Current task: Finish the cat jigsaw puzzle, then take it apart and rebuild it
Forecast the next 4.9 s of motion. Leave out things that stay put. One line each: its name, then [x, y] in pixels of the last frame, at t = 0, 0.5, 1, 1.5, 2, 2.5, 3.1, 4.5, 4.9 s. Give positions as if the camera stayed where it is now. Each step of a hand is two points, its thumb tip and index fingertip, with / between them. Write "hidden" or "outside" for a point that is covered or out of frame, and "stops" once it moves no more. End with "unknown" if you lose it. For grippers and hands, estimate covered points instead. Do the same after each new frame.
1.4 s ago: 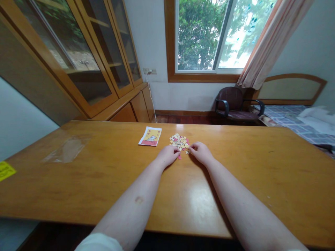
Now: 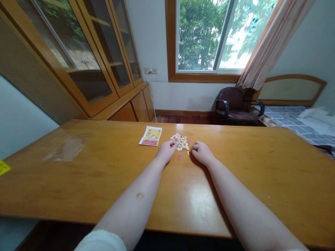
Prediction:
yellow jigsaw piece: [188, 153] [184, 161] stops
yellow jigsaw piece: hidden hidden [187, 148] [184, 157] stops
left hand: [178, 144]/[178, 147] [179, 146]/[179, 150] [179, 146]/[178, 150] [177, 150]/[179, 148] [179, 151]/[180, 151] [179, 151]/[178, 151] [179, 149]/[180, 150] [177, 151]/[181, 152] [177, 151]/[181, 151]
right hand: [193, 151]/[189, 154] [193, 147]/[189, 146] [192, 149]/[188, 149] [190, 154]/[185, 156] [190, 148]/[187, 148] [187, 154]/[182, 151] [190, 148]/[192, 154] [189, 151]/[186, 151] [189, 151]/[185, 151]

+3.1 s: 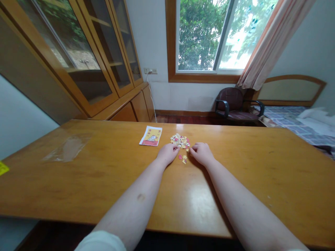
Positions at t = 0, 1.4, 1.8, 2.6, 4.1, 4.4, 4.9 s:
right hand: [190, 148]/[192, 154] [189, 151]/[186, 151] [189, 151]/[185, 151] [190, 152]/[184, 151] [190, 147]/[189, 142] [188, 150]/[188, 146] [191, 148]/[192, 148]

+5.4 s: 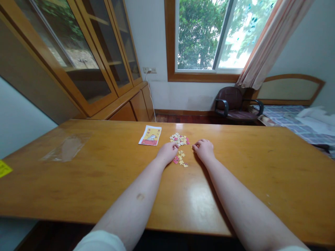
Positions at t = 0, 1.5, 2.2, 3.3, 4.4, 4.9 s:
pink jigsaw piece: [187, 143] [184, 152] [183, 159] stops
left hand: [175, 149]/[178, 149] [174, 147]/[177, 146] [167, 144]/[170, 145] [169, 147]/[172, 147] [175, 147]/[174, 149] [174, 148]/[174, 147]
right hand: [194, 145]/[195, 147] [186, 151]/[183, 150] [188, 148]/[190, 150] [189, 152]/[184, 155] [188, 150]/[185, 151] [189, 147]/[187, 147]

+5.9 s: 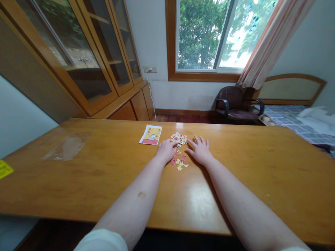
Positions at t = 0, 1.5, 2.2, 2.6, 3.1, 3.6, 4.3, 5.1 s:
left hand: [176, 147]/[178, 144] [174, 147]/[176, 145] [175, 150]/[177, 154] [175, 150]/[179, 153] [170, 145]/[175, 143] [170, 146]/[174, 147] [176, 150]/[181, 149] [177, 150]/[182, 150]
right hand: [186, 149]/[188, 140] [186, 149]/[185, 149] [185, 152]/[181, 151] [182, 154]/[181, 147] [183, 152]/[183, 148] [190, 146]/[188, 147] [184, 153]/[181, 147] [183, 151]/[185, 151]

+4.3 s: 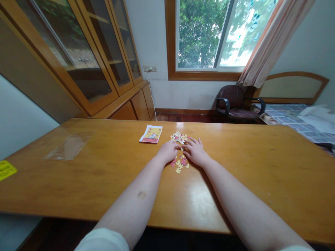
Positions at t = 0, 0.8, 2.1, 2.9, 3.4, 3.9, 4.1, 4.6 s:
left hand: [176, 149]/[181, 148] [177, 150]/[182, 149] [179, 147]/[179, 148] [180, 146]/[178, 148] [173, 144]/[175, 144] [177, 146]/[181, 145] [177, 146]/[180, 145] [175, 144]/[178, 145]
right hand: [184, 152]/[181, 147] [184, 151]/[185, 151] [191, 144]/[191, 146] [186, 148]/[185, 149] [187, 147]/[186, 147] [190, 147]/[186, 146] [193, 145]/[190, 145] [194, 144]/[192, 144]

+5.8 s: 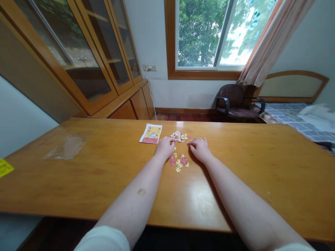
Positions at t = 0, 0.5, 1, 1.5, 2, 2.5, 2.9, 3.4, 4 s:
left hand: [173, 142]/[176, 142] [175, 147]/[181, 145] [178, 153]/[186, 154] [177, 147]/[183, 148] [176, 146]/[182, 146] [179, 149]/[185, 147] [179, 149]/[184, 148] [178, 150]/[183, 153] [177, 147]/[181, 147]
right hand: [191, 145]/[187, 146] [188, 151]/[181, 152] [191, 144]/[188, 139] [188, 147]/[189, 137] [191, 144]/[188, 141] [193, 145]/[188, 143] [188, 149]/[185, 150] [185, 151]/[182, 148] [184, 150]/[182, 147]

